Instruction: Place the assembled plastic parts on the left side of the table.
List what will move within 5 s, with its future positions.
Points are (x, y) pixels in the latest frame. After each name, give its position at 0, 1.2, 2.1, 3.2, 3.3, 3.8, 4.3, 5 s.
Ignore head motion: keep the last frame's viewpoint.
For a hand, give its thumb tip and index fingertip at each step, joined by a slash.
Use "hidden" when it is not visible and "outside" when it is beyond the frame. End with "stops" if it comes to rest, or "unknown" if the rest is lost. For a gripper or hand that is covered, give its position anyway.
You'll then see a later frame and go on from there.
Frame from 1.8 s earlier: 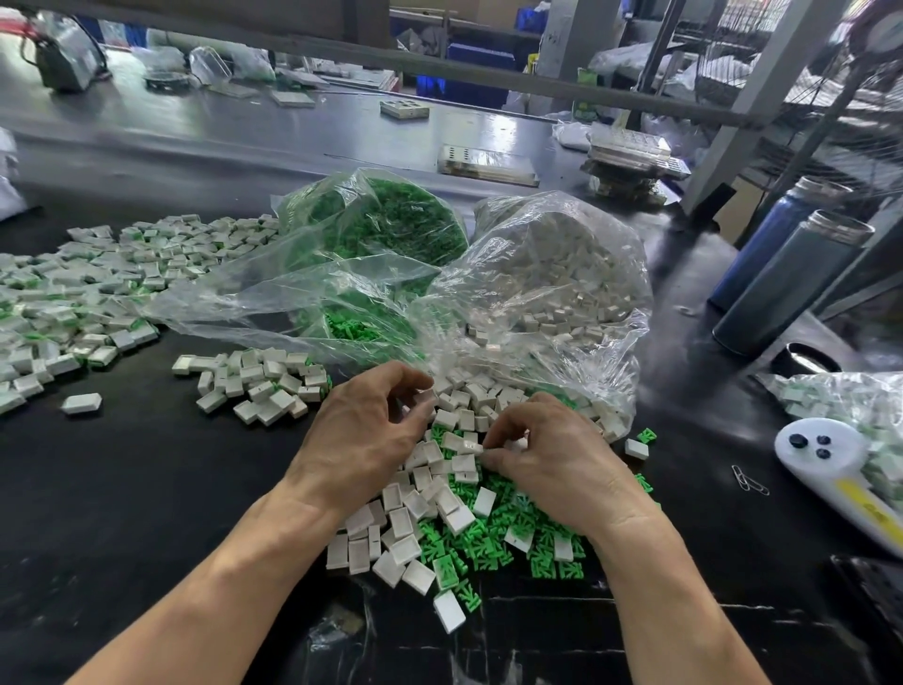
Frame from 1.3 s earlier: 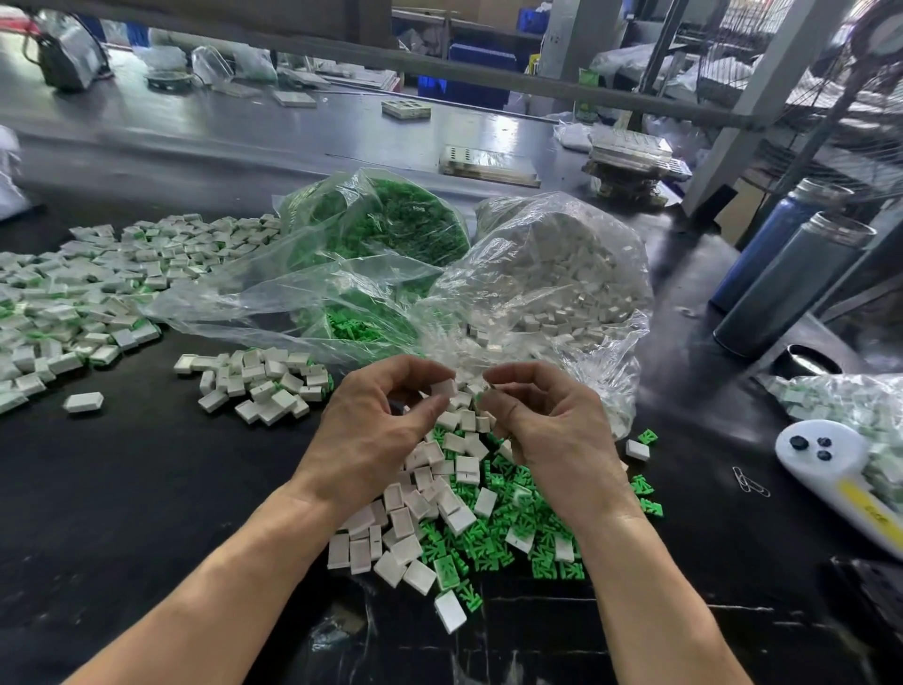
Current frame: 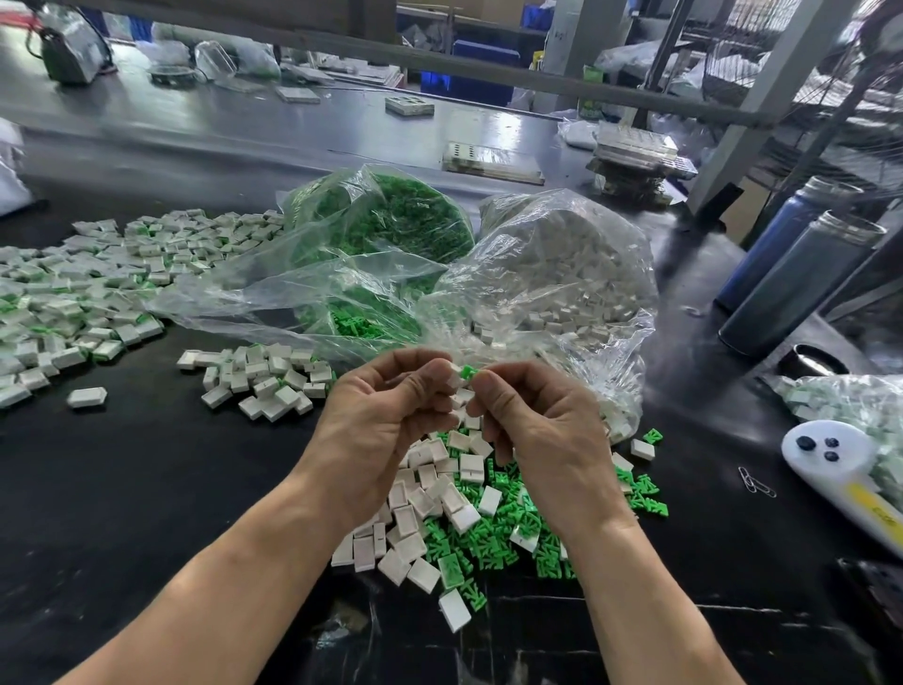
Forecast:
white plastic housing: (453, 376) (453, 384) (455, 396) (453, 378) (455, 374) (498, 405) stops
green plastic insert: (467, 373) (468, 387) (469, 395) (472, 381) (475, 374) (512, 406) stops
left hand: (444, 372)/(448, 362) (456, 391)/(453, 376) (454, 403)/(465, 397) (459, 381)/(460, 376) (462, 376)/(461, 373) (507, 409)/(506, 403) stops
right hand: (480, 377)/(473, 386) (474, 397)/(476, 401) (470, 409)/(470, 413) (486, 370)/(466, 392) (518, 345)/(466, 386) (514, 368)/(456, 389) (518, 361)/(465, 391) (518, 364)/(465, 386)

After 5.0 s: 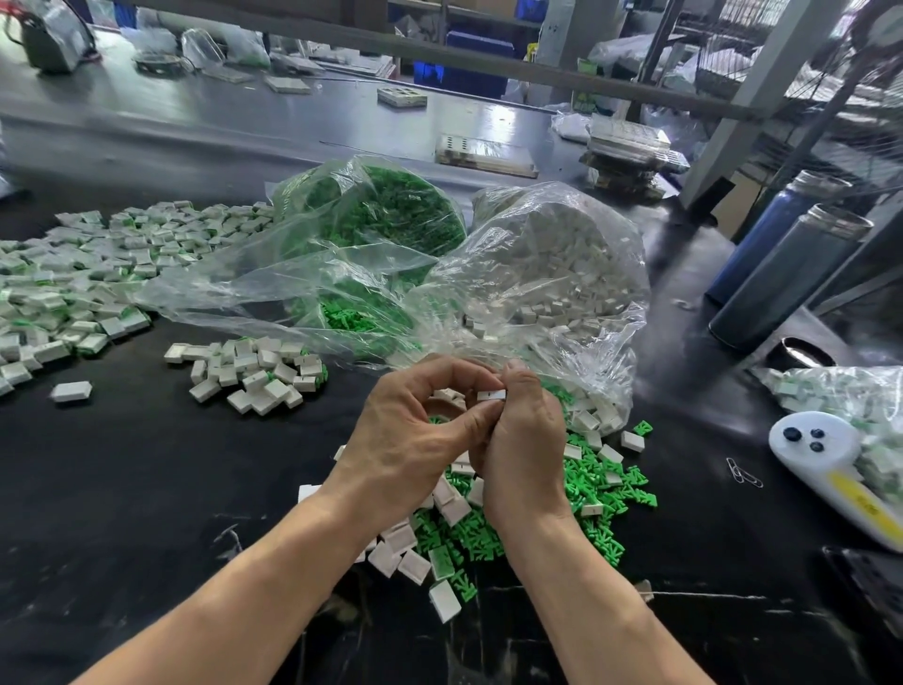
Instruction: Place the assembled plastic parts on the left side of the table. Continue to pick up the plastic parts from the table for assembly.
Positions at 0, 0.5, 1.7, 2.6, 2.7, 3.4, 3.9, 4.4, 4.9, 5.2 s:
left hand: (497, 408)/(496, 394) (495, 405)/(492, 394) (309, 351)/(314, 348) (434, 408)/(415, 394) (432, 407)/(416, 391) (445, 384)/(444, 335) (438, 374)/(428, 358) (439, 365)/(441, 361) (441, 364)/(444, 358) (453, 379)/(454, 366)
right hand: (508, 356)/(455, 379) (507, 351)/(449, 368) (489, 381)/(486, 403) (492, 448)/(480, 430) (493, 450)/(478, 430) (494, 450)/(485, 438) (496, 446)/(488, 439) (485, 383)/(485, 369) (485, 375)/(477, 361) (489, 358)/(473, 358)

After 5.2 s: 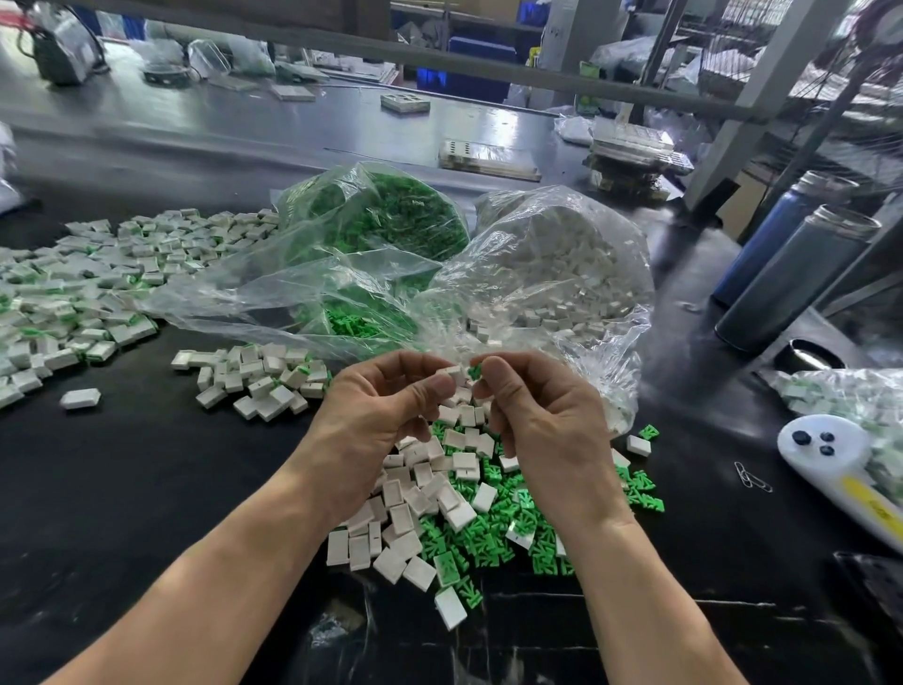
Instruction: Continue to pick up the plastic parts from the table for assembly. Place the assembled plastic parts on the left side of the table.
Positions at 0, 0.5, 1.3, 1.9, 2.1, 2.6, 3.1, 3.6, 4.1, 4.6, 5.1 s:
white plastic housing: (450, 374) (450, 375) (459, 374) (450, 371) (452, 370) (485, 395) (492, 398) (491, 396) (461, 378) hidden hidden
green plastic insert: (474, 373) (467, 375) (468, 376) (468, 369) (470, 370) (502, 397) (504, 397) hidden hidden hidden hidden
left hand: (457, 384)/(458, 371) (456, 388)/(459, 376) (460, 384)/(462, 380) (454, 374)/(450, 370) (458, 376)/(455, 371) (495, 403)/(489, 394) (500, 406)/(499, 398) (497, 402)/(498, 399) (472, 383)/(466, 381) (380, 373)/(378, 369) (314, 352)/(311, 349)
right hand: (493, 363)/(477, 363) (481, 367)/(468, 374) (477, 366)/(468, 379) (486, 362)/(461, 379) (495, 352)/(448, 388) (504, 354)/(451, 401) (505, 373)/(454, 398) (508, 372)/(445, 389) (478, 365)/(471, 379) (497, 381)/(495, 401) (506, 388)/(515, 420)

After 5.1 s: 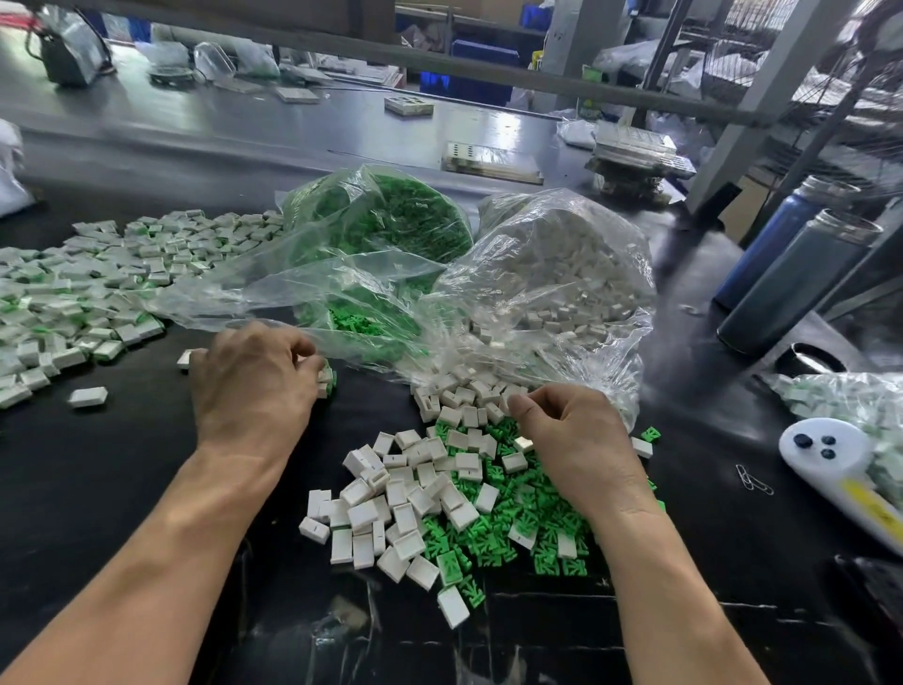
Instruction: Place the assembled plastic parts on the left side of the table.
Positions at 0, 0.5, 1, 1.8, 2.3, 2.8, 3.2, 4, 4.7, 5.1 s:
white plastic housing: hidden hidden hidden (446, 371) (448, 374) (448, 377) (453, 388) (461, 380) (456, 396) (453, 393)
left hand: (319, 352)/(315, 350) (420, 412)/(414, 416) (413, 436)/(410, 437) (438, 380)/(439, 366) (443, 385)/(440, 369) (457, 390)/(447, 365) (465, 404)/(466, 376) (459, 384)/(463, 377) (448, 405)/(465, 396) (441, 403)/(459, 397)
right hand: (509, 389)/(517, 421) (497, 425)/(496, 423) (503, 401)/(502, 406) (485, 382)/(483, 368) (471, 392)/(471, 376) (465, 394)/(466, 382) (481, 382)/(480, 374) (475, 388)/(474, 379) (468, 405)/(463, 403) (469, 407)/(462, 404)

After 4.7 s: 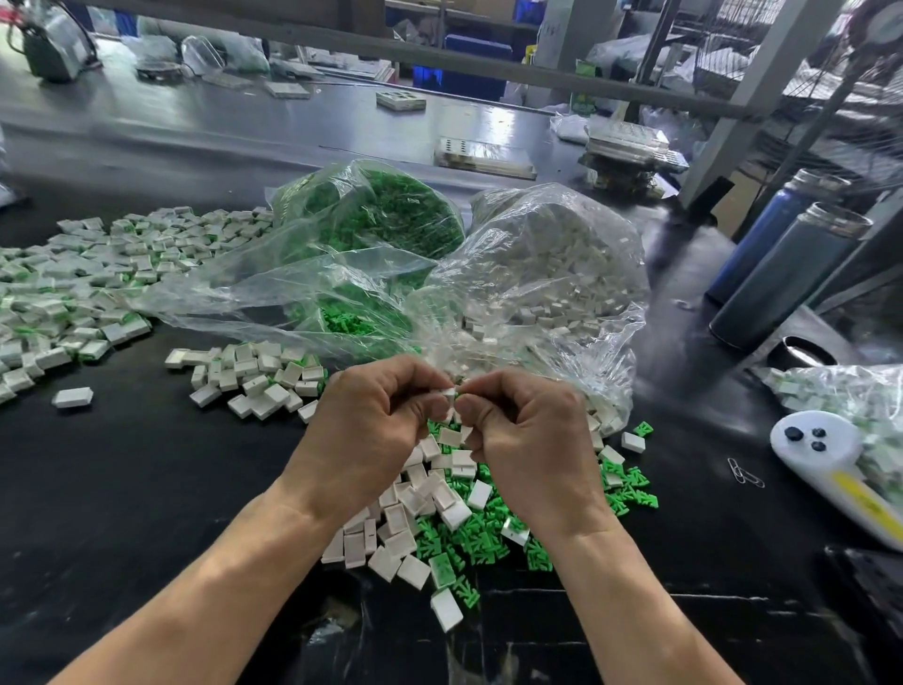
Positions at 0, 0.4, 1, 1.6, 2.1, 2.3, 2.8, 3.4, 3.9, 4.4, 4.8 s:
white plastic housing: (447, 393) (445, 390) (480, 401) (483, 396) (485, 397) (486, 397) (486, 396) (449, 375) (450, 391) hidden hidden
green plastic insert: hidden hidden (497, 402) (498, 396) (498, 394) (491, 391) (474, 382) (454, 372) hidden hidden hidden
left hand: (440, 402)/(456, 393) (432, 400)/(450, 394) (486, 405)/(490, 402) (489, 408)/(491, 400) (493, 406)/(494, 400) (494, 403)/(497, 399) (492, 402)/(492, 398) (456, 385)/(453, 372) (467, 406)/(462, 381) (351, 368)/(348, 359) (302, 372)/(311, 356)
right hand: (460, 402)/(454, 400) (461, 404)/(454, 401) (505, 349)/(448, 409) (502, 358)/(444, 374) (503, 359)/(446, 366) (501, 361)/(444, 368) (502, 361)/(442, 366) (463, 374)/(459, 379) (469, 380)/(459, 397) (490, 380)/(488, 406) (504, 398)/(506, 407)

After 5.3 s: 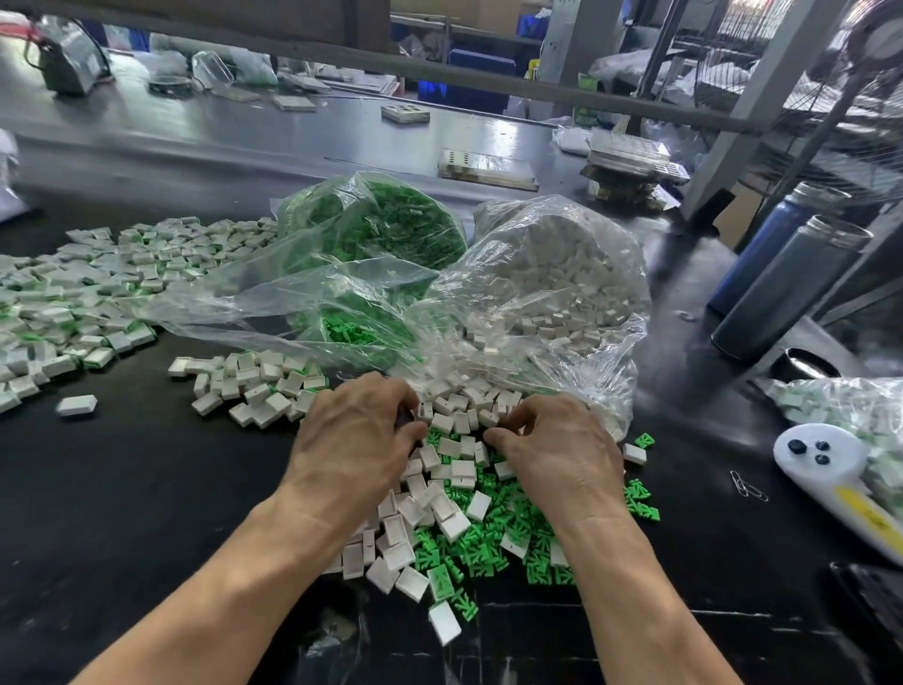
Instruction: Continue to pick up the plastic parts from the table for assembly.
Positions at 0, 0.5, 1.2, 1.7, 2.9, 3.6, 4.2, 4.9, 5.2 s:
white plastic housing: hidden hidden (432, 392) (437, 393) (437, 399) (437, 397) (442, 410) (444, 399) (444, 420)
green plastic insert: hidden hidden (506, 372) (454, 393) (452, 397) (454, 398) (455, 411) (459, 399) (454, 390)
left hand: (431, 422)/(417, 403) (424, 417)/(425, 403) (431, 404)/(442, 380) (444, 400)/(449, 382) (445, 411)/(451, 390) (439, 406)/(452, 389) (441, 416)/(460, 399) (435, 406)/(456, 389) (432, 388)/(454, 386)
right hand: (484, 421)/(504, 424) (496, 422)/(507, 420) (503, 376)/(508, 361) (462, 401)/(451, 381) (458, 406)/(456, 397) (463, 402)/(461, 392) (451, 424)/(454, 419) (464, 405)/(461, 406) (461, 398)/(461, 390)

